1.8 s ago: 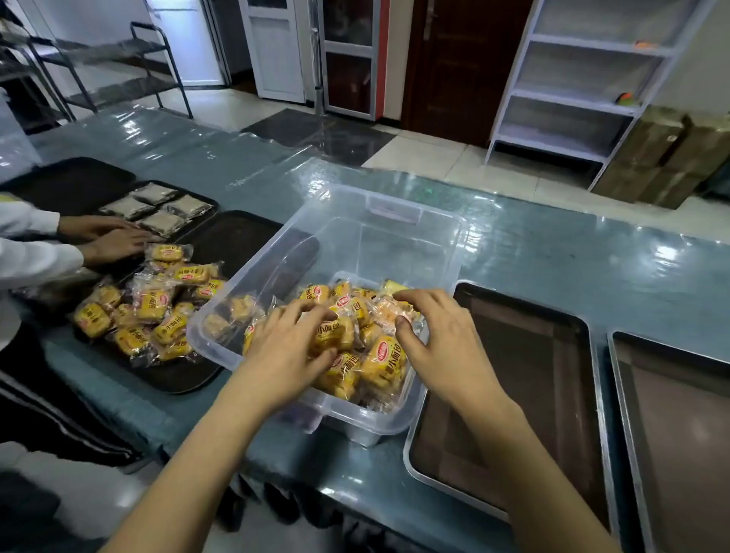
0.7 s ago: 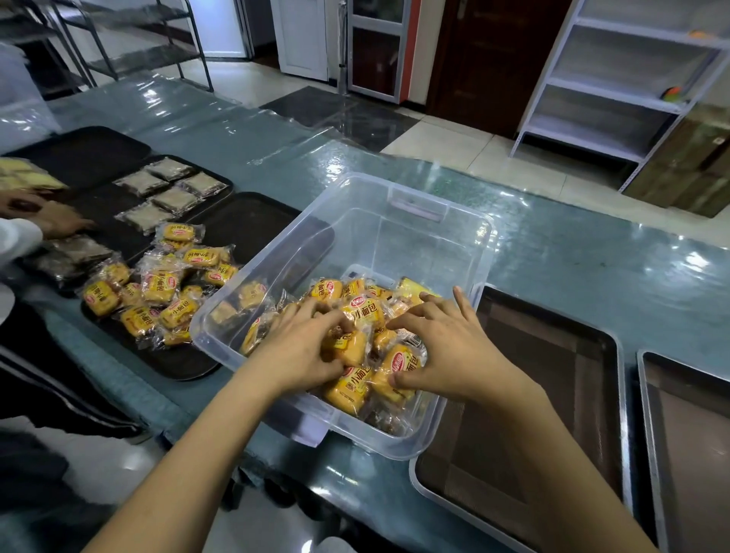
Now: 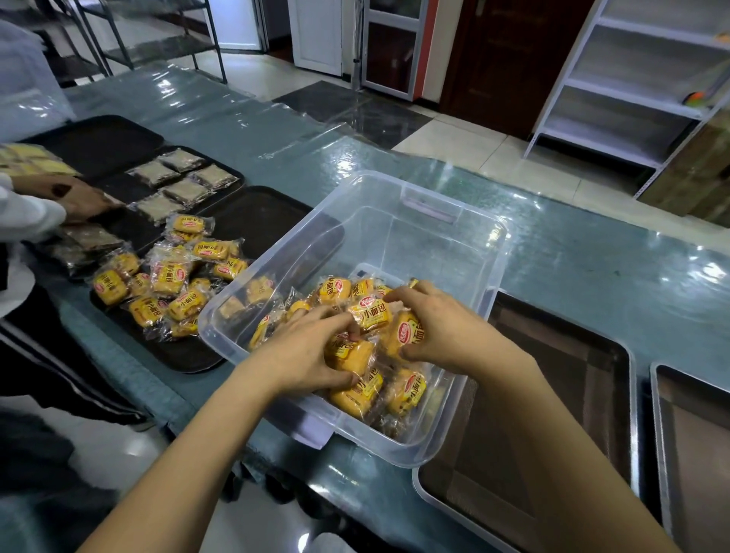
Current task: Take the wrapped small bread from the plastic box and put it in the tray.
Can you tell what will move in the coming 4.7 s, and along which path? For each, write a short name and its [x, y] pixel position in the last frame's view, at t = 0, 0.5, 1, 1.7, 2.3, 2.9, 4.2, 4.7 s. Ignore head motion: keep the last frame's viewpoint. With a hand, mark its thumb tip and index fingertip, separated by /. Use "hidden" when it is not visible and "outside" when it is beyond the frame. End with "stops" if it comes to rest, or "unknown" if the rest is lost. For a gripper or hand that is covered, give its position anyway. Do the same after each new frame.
wrapped yellow small bread: [354, 358] [350, 357] [349, 359] [343, 333] [419, 335] [652, 468] outside outside
bunch of wrapped yellow small breads: [404, 333] [379, 323] [381, 327] [401, 309] [514, 327] outside hidden outside
left hand: [357, 379]/[360, 338] [346, 380]/[360, 325] [342, 378]/[362, 328] [340, 354]/[354, 301] [404, 356]/[433, 302] [595, 468]/[673, 428] outside outside
right hand: [399, 352]/[383, 292] [382, 346]/[366, 286] [381, 356]/[376, 304] [393, 333]/[396, 291] [489, 345]/[515, 305] [711, 519]/outside outside outside

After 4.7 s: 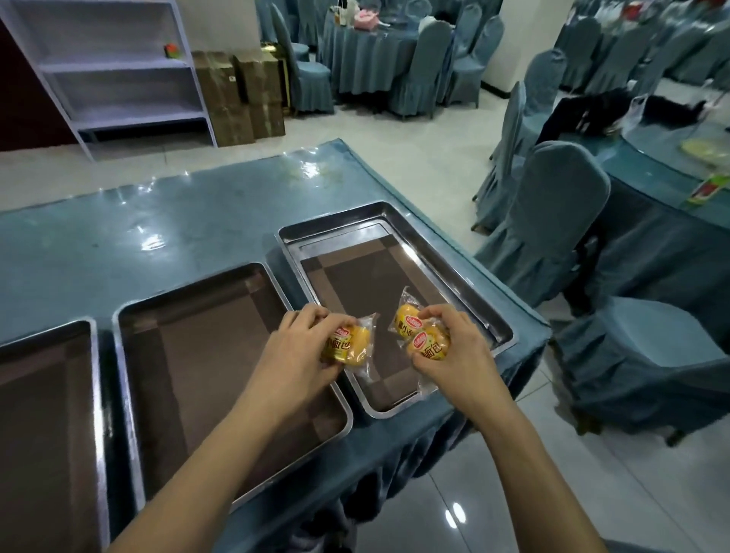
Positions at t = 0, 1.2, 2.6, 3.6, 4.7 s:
wrapped yellow small bread: [351, 343] [405, 339] [410, 348] hidden hidden
bunch of wrapped yellow small breads: [420, 332] [433, 308] [455, 341] hidden hidden
left hand: [346, 362]/[355, 312] [393, 356]/[390, 322] [372, 338]/[362, 323] outside unknown
right hand: [408, 353]/[418, 316] [424, 328]/[422, 306] [380, 316]/[365, 303] [83, 552]/outside unknown

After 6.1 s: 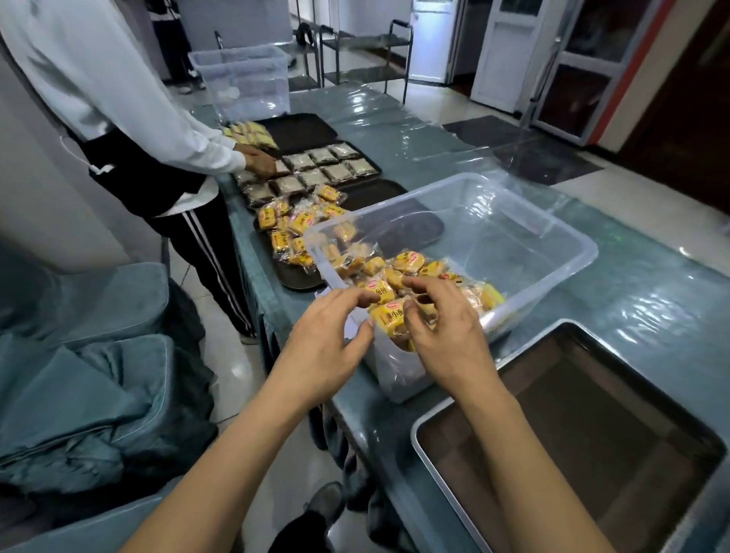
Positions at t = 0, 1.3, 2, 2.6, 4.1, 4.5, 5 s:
wrapped yellow small bread: hidden [369, 290] [369, 290] [375, 290] [373, 257] [369, 257] [378, 241]
bunch of wrapped yellow small breads: hidden [393, 314] [393, 314] [393, 314] [403, 305] [400, 296] [427, 263]
left hand: [370, 318]/[377, 296] [385, 281]/[410, 260] [373, 292]/[394, 259] [379, 301]/[394, 276] [371, 275]/[391, 244] [368, 276]/[387, 243] [380, 264]/[397, 225]
right hand: [407, 305]/[402, 280] [446, 271]/[455, 256] [424, 267]/[432, 256] [404, 279]/[419, 276] [385, 296]/[426, 282] [384, 304]/[406, 262] [409, 275]/[436, 228]

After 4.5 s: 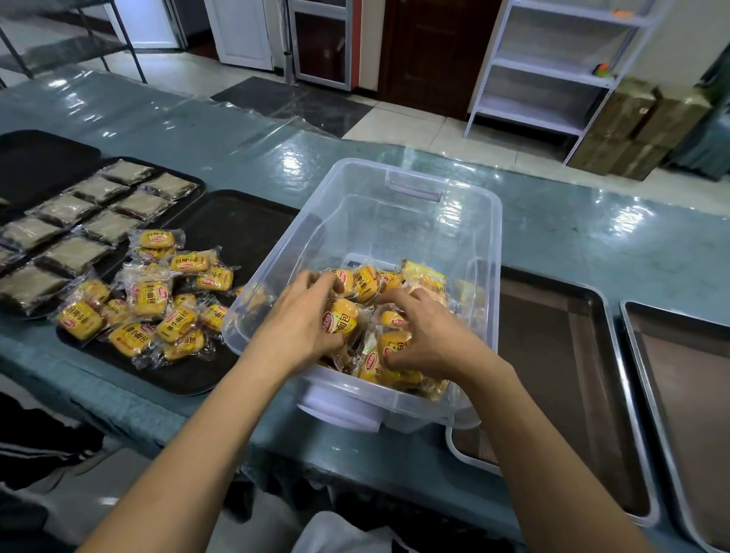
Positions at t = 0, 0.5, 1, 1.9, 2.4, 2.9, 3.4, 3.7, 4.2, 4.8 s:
wrapped yellow small bread: [340, 318] [357, 299] [476, 297] outside outside outside outside outside outside outside
bunch of wrapped yellow small breads: [395, 340] [425, 295] [544, 297] outside outside outside outside outside outside outside
left hand: [344, 339]/[343, 288] [364, 321]/[360, 266] [475, 324]/[482, 261] outside outside outside outside outside outside outside
right hand: [386, 360]/[376, 298] [410, 317]/[414, 251] [525, 317]/[551, 248] outside outside outside outside outside outside outside

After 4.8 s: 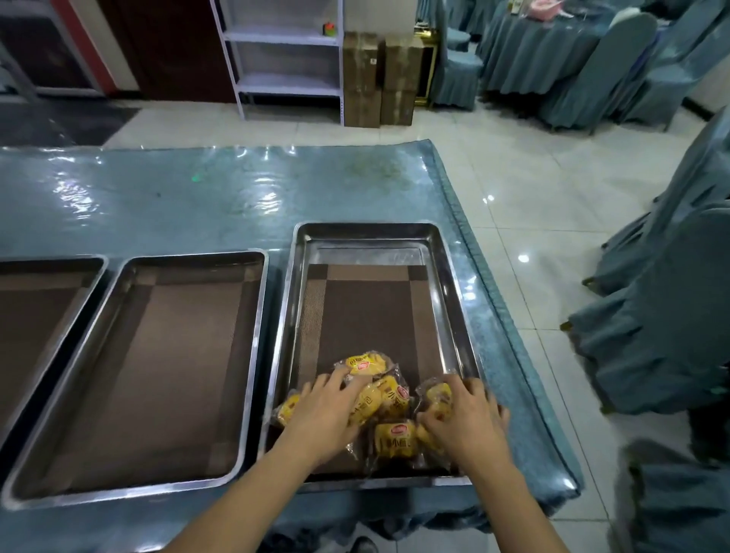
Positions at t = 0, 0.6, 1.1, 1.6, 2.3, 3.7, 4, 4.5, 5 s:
wrapped yellow small bread: [365, 399] [293, 430] hidden hidden hidden hidden hidden hidden hidden
left hand: [358, 414]/[371, 365] [272, 390]/[272, 356] [16, 447]/[27, 404] outside outside outside outside outside outside
right hand: [418, 406]/[442, 371] [305, 366]/[301, 337] [62, 402]/[43, 371] outside outside outside outside outside outside

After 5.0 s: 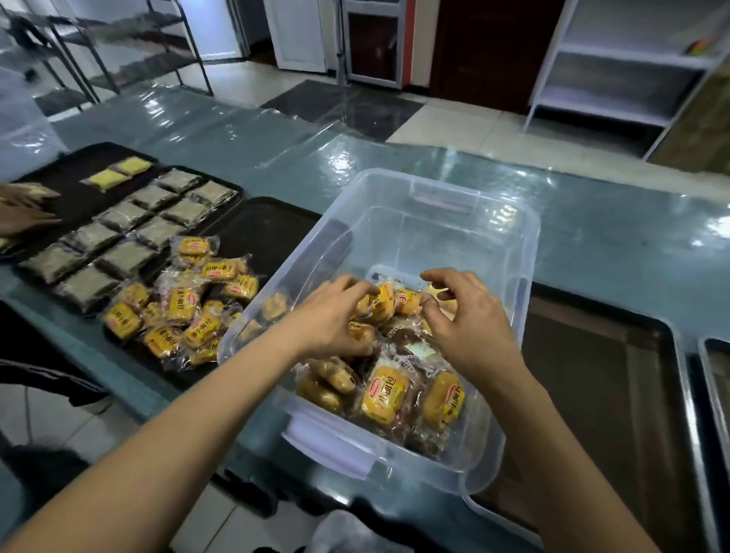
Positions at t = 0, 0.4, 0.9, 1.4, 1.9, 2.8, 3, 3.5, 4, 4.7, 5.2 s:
bunch of wrapped yellow small breads: [360, 325] [360, 325] [359, 325] [353, 317] [320, 293] [320, 304] [324, 307] [324, 309] [321, 311] [323, 309] [319, 295]
bunch of wrapped yellow small breads: [383, 302] [383, 302] [383, 302] [383, 302] [383, 302] [378, 320] [389, 336] [387, 373] [384, 394] [376, 394] [405, 343]
left hand: [375, 347]/[380, 286] [354, 360]/[371, 291] [357, 352]/[367, 307] [351, 344]/[361, 305] [327, 335]/[329, 298] [321, 345]/[327, 307] [325, 346]/[330, 310] [327, 351]/[331, 314] [325, 349]/[330, 311] [328, 346]/[331, 310] [327, 336]/[327, 297]
right hand: [423, 297]/[420, 275] [424, 296]/[423, 274] [413, 292]/[415, 270] [404, 278]/[405, 261] [382, 287]/[377, 266] [373, 329]/[367, 305] [377, 351]/[371, 316] [376, 379]/[369, 350] [376, 403]/[382, 351] [369, 415]/[357, 358] [386, 364]/[396, 314]

